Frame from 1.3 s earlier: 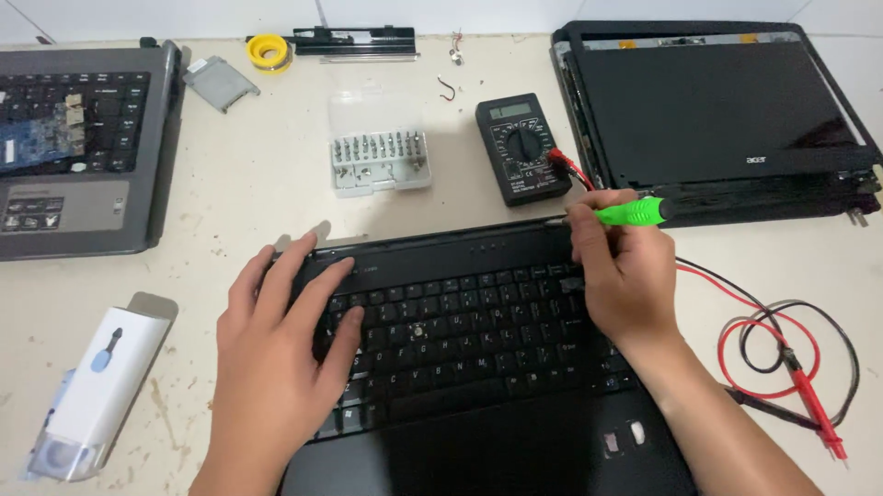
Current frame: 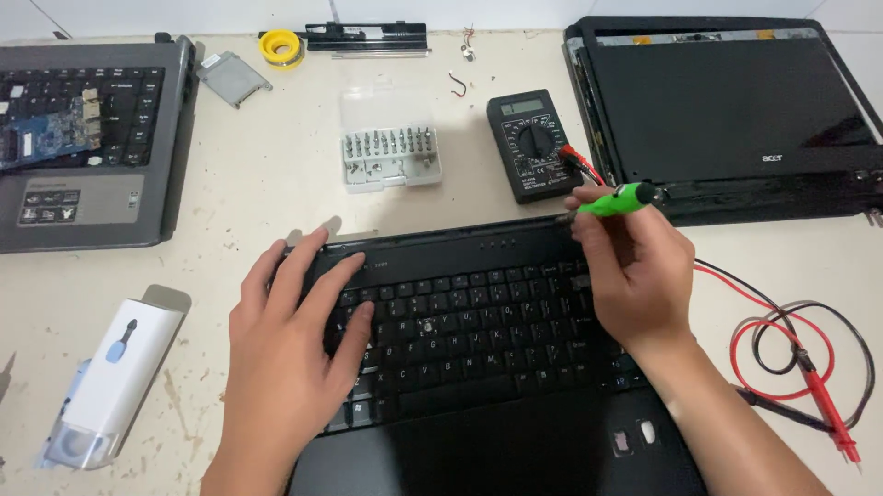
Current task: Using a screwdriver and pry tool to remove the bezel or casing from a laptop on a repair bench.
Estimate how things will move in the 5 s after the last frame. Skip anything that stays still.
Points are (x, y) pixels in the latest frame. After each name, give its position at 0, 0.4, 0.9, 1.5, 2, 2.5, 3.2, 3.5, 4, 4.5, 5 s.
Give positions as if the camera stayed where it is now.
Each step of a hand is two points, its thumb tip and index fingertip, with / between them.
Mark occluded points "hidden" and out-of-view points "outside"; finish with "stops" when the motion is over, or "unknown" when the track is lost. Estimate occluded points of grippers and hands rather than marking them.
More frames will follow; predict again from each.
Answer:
green-handled screwdriver: (607, 205) (572, 218) (611, 203) (592, 204) (617, 192) (609, 190) (656, 190) (618, 188) (595, 199) (602, 197) (610, 203)
right hand: (579, 220)/(576, 197) (565, 225)/(568, 206) (577, 219)/(578, 202) (569, 219)/(565, 200) (580, 210)/(579, 199) (575, 212)/(572, 197) (614, 207)/(611, 187) (586, 211)/(580, 190) (567, 219)/(562, 202) (568, 220)/(573, 199) (573, 223)/(587, 202)

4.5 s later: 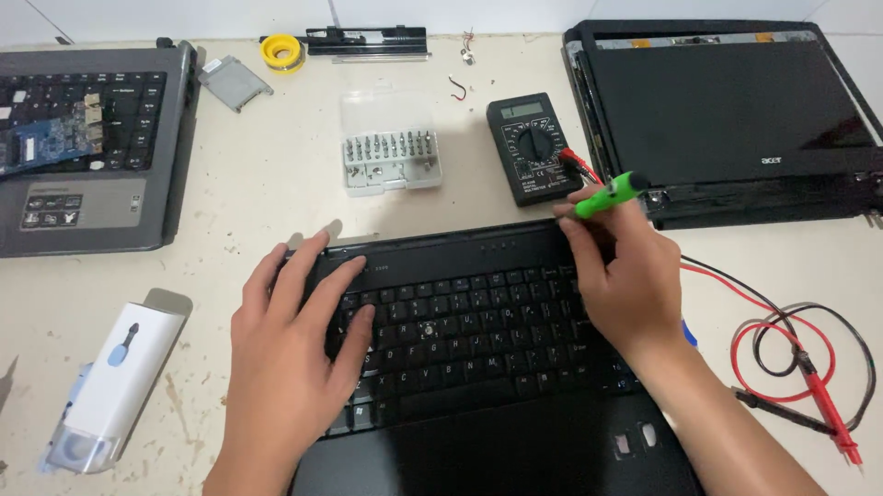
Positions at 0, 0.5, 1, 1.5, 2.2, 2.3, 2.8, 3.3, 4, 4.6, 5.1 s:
green-handled screwdriver: (602, 198) (610, 205) (613, 214) (629, 204) (600, 204) (613, 195) (576, 156) (529, 83) (654, 280) (670, 282) (664, 293)
left hand: (368, 319)/(360, 265) (369, 319)/(361, 264) (369, 321)/(359, 266) (366, 322)/(358, 266) (367, 320)/(358, 266) (367, 320)/(358, 265) (372, 323)/(363, 267) (361, 327)/(350, 269) (306, 314)/(266, 260) (308, 323)/(262, 283) (293, 350)/(262, 342)
right hand: (568, 221)/(573, 200) (573, 225)/(586, 204) (573, 226)/(586, 202) (574, 222)/(586, 206) (567, 225)/(569, 211) (574, 220)/(578, 210) (512, 189)/(526, 171) (474, 146)/(470, 121) (679, 341)/(664, 304) (686, 343)/(692, 306) (670, 316)/(683, 314)

